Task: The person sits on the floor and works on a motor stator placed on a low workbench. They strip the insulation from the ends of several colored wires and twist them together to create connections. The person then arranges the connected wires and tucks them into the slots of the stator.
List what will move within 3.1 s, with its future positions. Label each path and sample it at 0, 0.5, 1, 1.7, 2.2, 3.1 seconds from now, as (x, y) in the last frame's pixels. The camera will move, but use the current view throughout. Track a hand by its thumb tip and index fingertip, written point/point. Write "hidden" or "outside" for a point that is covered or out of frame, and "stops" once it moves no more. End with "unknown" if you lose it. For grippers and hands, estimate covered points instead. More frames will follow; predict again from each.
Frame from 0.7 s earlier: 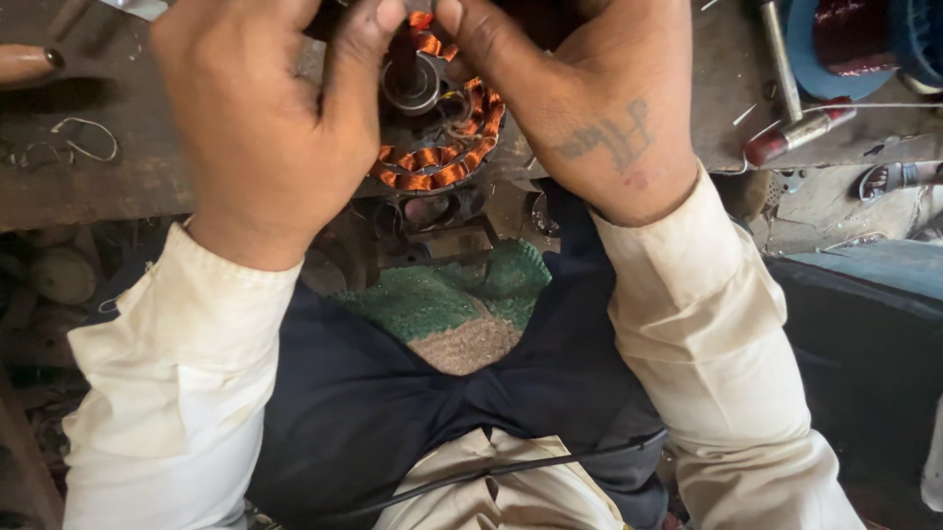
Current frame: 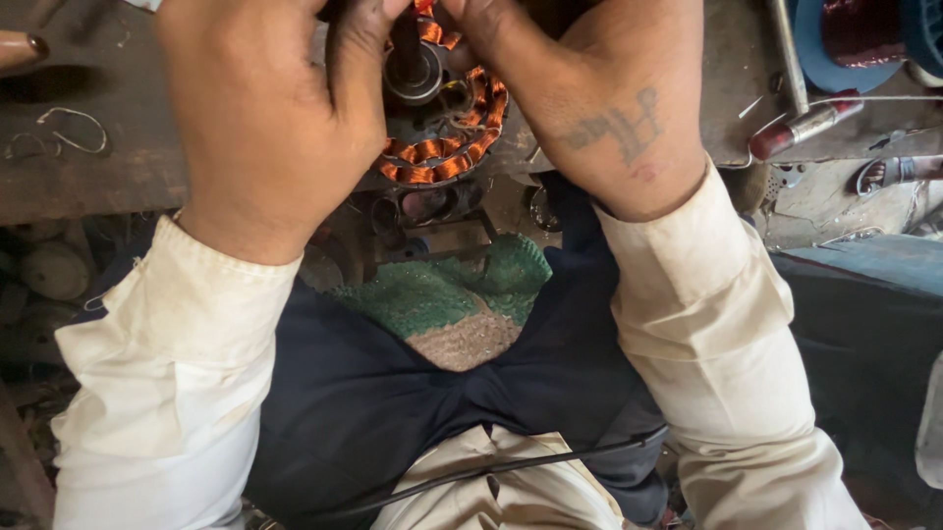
bunch of colored lead wires: (421, 4) (411, 13) (436, 48) (457, 47) outside outside
left hand: (349, 29)/(369, 16) (355, 16)/(354, 13) (413, 35)/(387, 6) (464, 15)/(430, 5) outside (447, 22)/outside
right hand: (478, 13)/(461, 1) (465, 107)/(468, 74) (462, 90)/(470, 72) (458, 96)/(476, 78) (454, 103)/(469, 83) (434, 113)/(457, 90)

